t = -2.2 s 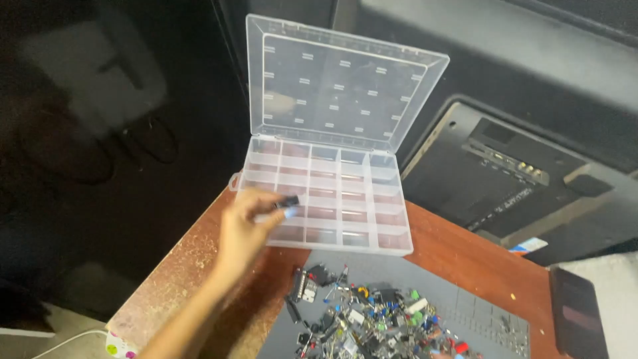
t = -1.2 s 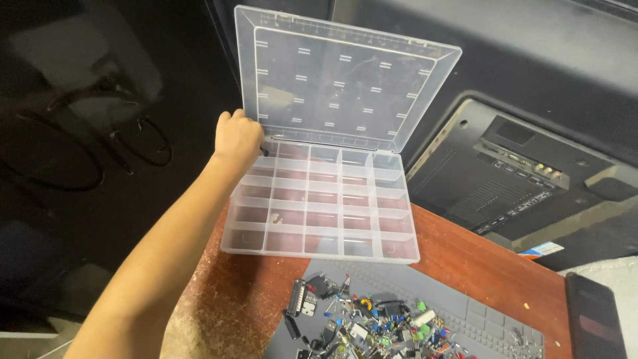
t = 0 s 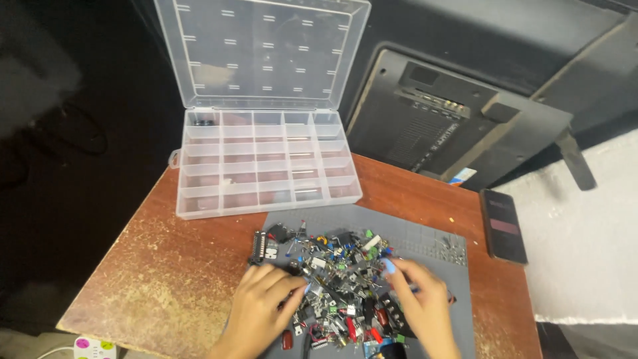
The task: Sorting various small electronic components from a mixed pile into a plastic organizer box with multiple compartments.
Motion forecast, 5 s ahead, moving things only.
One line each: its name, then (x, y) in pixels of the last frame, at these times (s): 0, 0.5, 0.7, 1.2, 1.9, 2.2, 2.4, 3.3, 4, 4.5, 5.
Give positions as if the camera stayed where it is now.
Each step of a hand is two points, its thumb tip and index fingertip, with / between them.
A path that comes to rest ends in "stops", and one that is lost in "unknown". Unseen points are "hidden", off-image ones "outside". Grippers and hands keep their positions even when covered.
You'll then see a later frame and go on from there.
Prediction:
black plastic component: (344, 238) (344, 238) (339, 240) (343, 251) (265, 156) (238, 115) (239, 117) (239, 123) stops
black and silver multi-pin connector: (258, 247) (258, 247) (258, 247) (258, 247) (258, 247) (258, 247) (258, 247) (263, 246) (288, 247) (337, 264) (337, 260)
left hand: (306, 289)/(303, 285) (328, 255)/(328, 246) (348, 256)/(337, 230) (345, 261)/(346, 240) (256, 166)/(269, 159) (231, 117)/(225, 125) (230, 120)/(242, 125) (272, 264)/(263, 226) (285, 263)/(292, 238) (333, 276)/(337, 247) (342, 263)/(339, 241)
right hand: (390, 270)/(382, 270) (341, 258)/(343, 231) (344, 258)/(346, 243) (359, 260)/(353, 238) (363, 252)/(359, 249) (367, 251)/(361, 247) (369, 251)/(362, 247) (365, 257)/(358, 252) (354, 267)/(348, 255) (347, 271)/(345, 250) (355, 266)/(356, 254)

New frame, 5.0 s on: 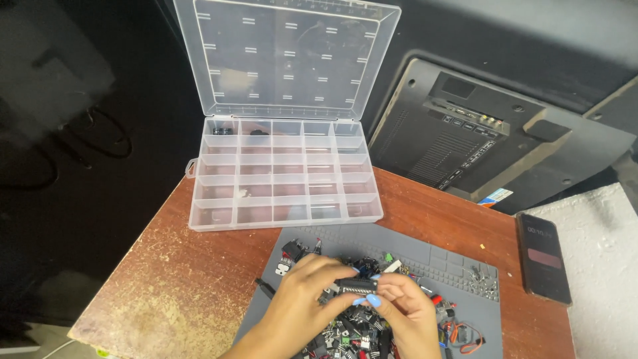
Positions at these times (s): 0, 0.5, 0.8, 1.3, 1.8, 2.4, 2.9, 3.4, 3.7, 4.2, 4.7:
black and silver multi-pin connector: (354, 287) (331, 242) (281, 147) (294, 133) hidden hidden hidden hidden hidden hidden hidden
slim black component: (265, 288) (265, 288) (265, 288) (265, 288) (265, 288) (265, 288) (268, 293) (293, 283) (365, 278) (385, 266) (350, 232)
left hand: (359, 298)/(357, 272) (327, 248)/(328, 233) (274, 150)/(276, 139) (273, 130)/(290, 129) (272, 129)/(285, 132) (300, 245)/(308, 240) (271, 307)/(269, 281) (290, 294)/(293, 284) (363, 273)/(364, 275) (384, 279)/(384, 267) (360, 236)/(354, 233)
right hand: (373, 295)/(375, 281) (378, 289)/(371, 278) (379, 285)/(370, 279) (382, 285)/(373, 278) (381, 284)/(372, 278) (380, 284)/(369, 281) (382, 287)/(372, 282) (379, 288)/(368, 283) (377, 290)/(376, 264) (385, 281)/(382, 277) (393, 282)/(380, 282)

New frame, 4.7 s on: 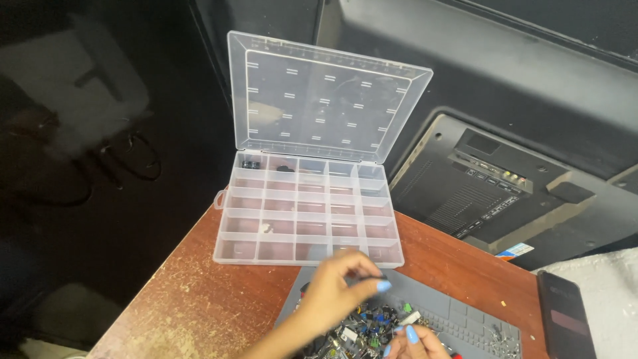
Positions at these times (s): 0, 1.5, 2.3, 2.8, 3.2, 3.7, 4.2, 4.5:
left hand: (386, 286)/(381, 282) (348, 191)/(356, 193) outside outside outside outside outside outside
right hand: (410, 333)/(396, 330) (424, 324)/(408, 325) outside outside outside outside outside outside

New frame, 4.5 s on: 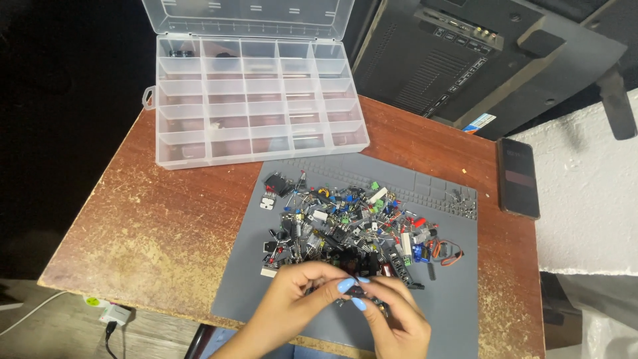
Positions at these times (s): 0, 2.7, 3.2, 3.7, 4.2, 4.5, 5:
left hand: (347, 285)/(353, 284) (319, 45)/(320, 44) (295, 137)/(289, 136) (253, 229)/(256, 221) (276, 199)/(278, 169) (281, 197)/(279, 176) (290, 209)/(284, 186)

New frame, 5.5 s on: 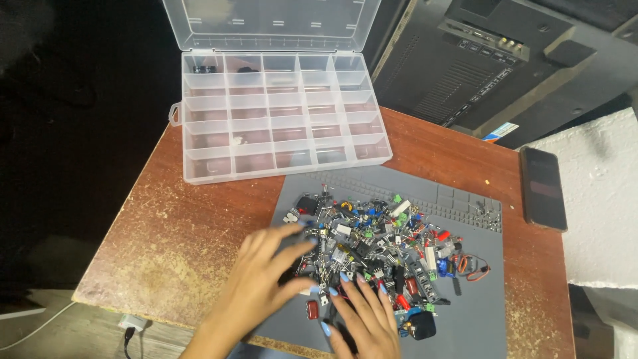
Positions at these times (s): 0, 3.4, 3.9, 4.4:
left hand: (317, 287)/(313, 242) (288, 168)/(288, 163) (325, 290)/(339, 271) (353, 312)/(357, 297)
right hand: (331, 325)/(332, 293) (448, 311)/(431, 315) (439, 316)/(426, 308) (410, 327)/(408, 310)

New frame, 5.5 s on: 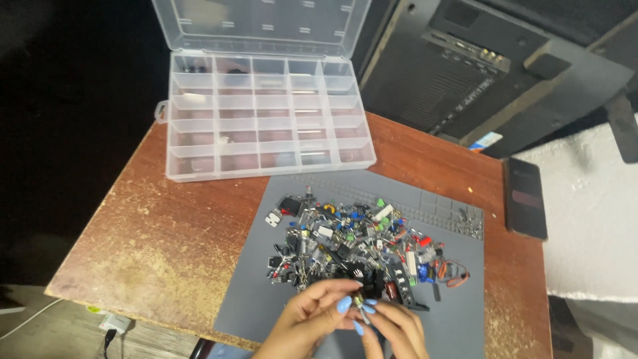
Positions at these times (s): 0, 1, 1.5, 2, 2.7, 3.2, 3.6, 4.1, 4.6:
small brass and silver potentiometer: (361, 306) (275, 157) (235, 88) (227, 88) (217, 88) stops
potentiometer with long black shaft: hidden hidden hidden hidden hidden hidden (330, 262) (345, 249) (359, 252)
left hand: (346, 307)/(359, 286) (335, 242)/(357, 239) (232, 100)/(232, 86) (212, 88)/(226, 93) (279, 136)/(272, 150) (349, 249)/(344, 229) (335, 248)/(332, 235) (357, 258)/(358, 242) (362, 262)/(367, 239)

